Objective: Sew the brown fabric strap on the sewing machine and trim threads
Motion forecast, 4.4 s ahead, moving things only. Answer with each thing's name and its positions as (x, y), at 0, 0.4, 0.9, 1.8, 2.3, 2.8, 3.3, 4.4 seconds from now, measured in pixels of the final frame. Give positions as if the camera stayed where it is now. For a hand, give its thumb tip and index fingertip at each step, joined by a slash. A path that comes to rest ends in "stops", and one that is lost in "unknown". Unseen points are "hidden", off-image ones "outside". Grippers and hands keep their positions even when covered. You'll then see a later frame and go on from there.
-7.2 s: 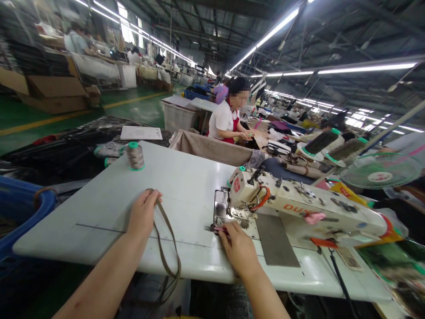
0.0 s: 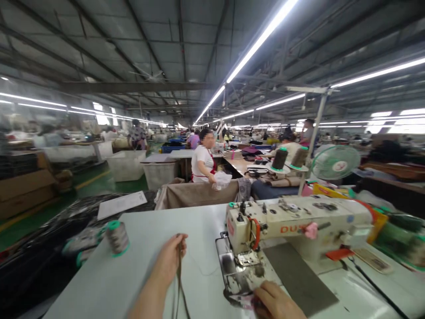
brown fabric strap: (179, 279) (171, 298) (175, 302) (183, 311) (182, 294) (182, 299) (181, 301) (182, 303)
pink thread snips: (246, 301) (251, 293) (241, 283) (211, 276) (201, 256) (200, 259) stops
left hand: (178, 235)/(181, 235) (170, 232)/(173, 232) unknown
right hand: (256, 302)/(245, 295) (257, 294)/(255, 302) (245, 286)/(239, 276) (209, 279)/(214, 291) (200, 256)/(202, 263) (201, 260)/(202, 264) stops

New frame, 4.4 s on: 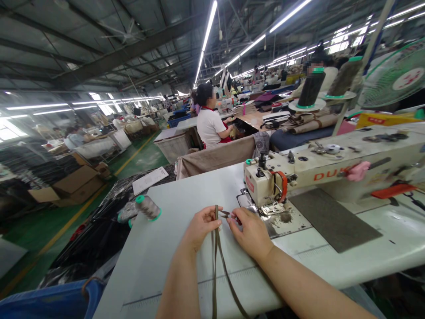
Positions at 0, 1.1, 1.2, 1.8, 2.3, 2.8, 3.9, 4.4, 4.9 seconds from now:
brown fabric strap: (219, 250) (220, 250) (220, 249) (219, 245) (219, 239) (221, 248) (223, 250) (227, 249) (225, 247)
pink thread snips: (231, 217) (230, 219) (230, 218) (230, 218) (230, 220) (227, 219) (237, 218) (229, 231) (229, 217)
left hand: (224, 221)/(223, 209) (224, 222)/(224, 209) (224, 222)/(224, 210) (225, 222)/(225, 210) (225, 223)/(225, 211) (226, 224)/(226, 212) (226, 221)/(224, 207) (214, 206)/(214, 204) (212, 206)/(215, 208)
right hand: (231, 217)/(232, 219) (230, 219)/(232, 221) (230, 219)/(232, 221) (232, 219)/(233, 222) (231, 222)/(233, 224) (229, 220)/(230, 223) (230, 219)/(231, 218) (227, 233)/(229, 234) (227, 217)/(230, 223)

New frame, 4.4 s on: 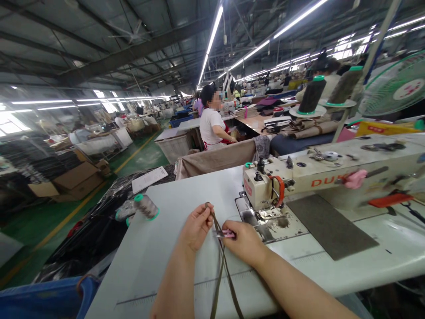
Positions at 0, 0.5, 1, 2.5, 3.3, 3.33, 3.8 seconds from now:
pink thread snips: (226, 234) (226, 220) (226, 221) (232, 217) (226, 224) stops
left hand: (212, 208)/(212, 206) (210, 207)/(212, 209) (212, 208)/(213, 212) (219, 214)/(220, 214) stops
right hand: (224, 236)/(225, 236) (224, 220)/(227, 226) (223, 222)/(226, 225) (226, 219)/(229, 223) (224, 225)/(229, 228) stops

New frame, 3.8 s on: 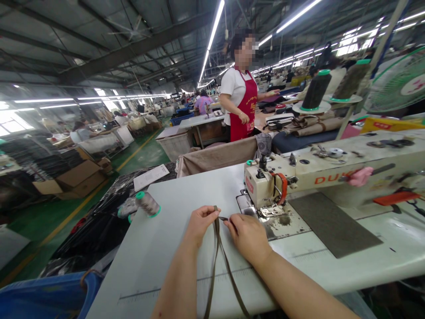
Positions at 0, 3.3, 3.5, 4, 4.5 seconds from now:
brown fabric strap: (220, 248) hidden hidden hidden (208, 214)
pink thread snips: (227, 221) (355, 194) stops
right hand: (227, 220)/(232, 226) (368, 163)/(358, 142) (338, 156)/(332, 147) (327, 153)/(321, 144) (324, 152)/(321, 151)

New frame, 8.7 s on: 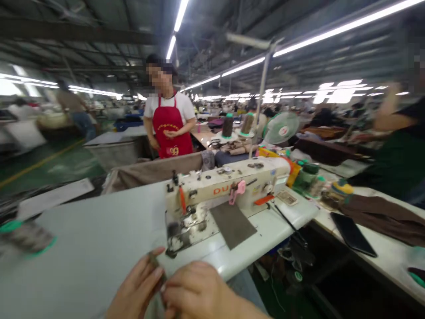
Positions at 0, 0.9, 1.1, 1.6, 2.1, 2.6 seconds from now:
brown fabric strap: (158, 279) (176, 260) (177, 260) (176, 259) (184, 272) (168, 310)
right hand: (162, 318)/(157, 306) (199, 274)/(186, 273) (200, 272)/(187, 273) (202, 277)/(186, 275) (204, 277)/(196, 282) (187, 266)/(176, 262)

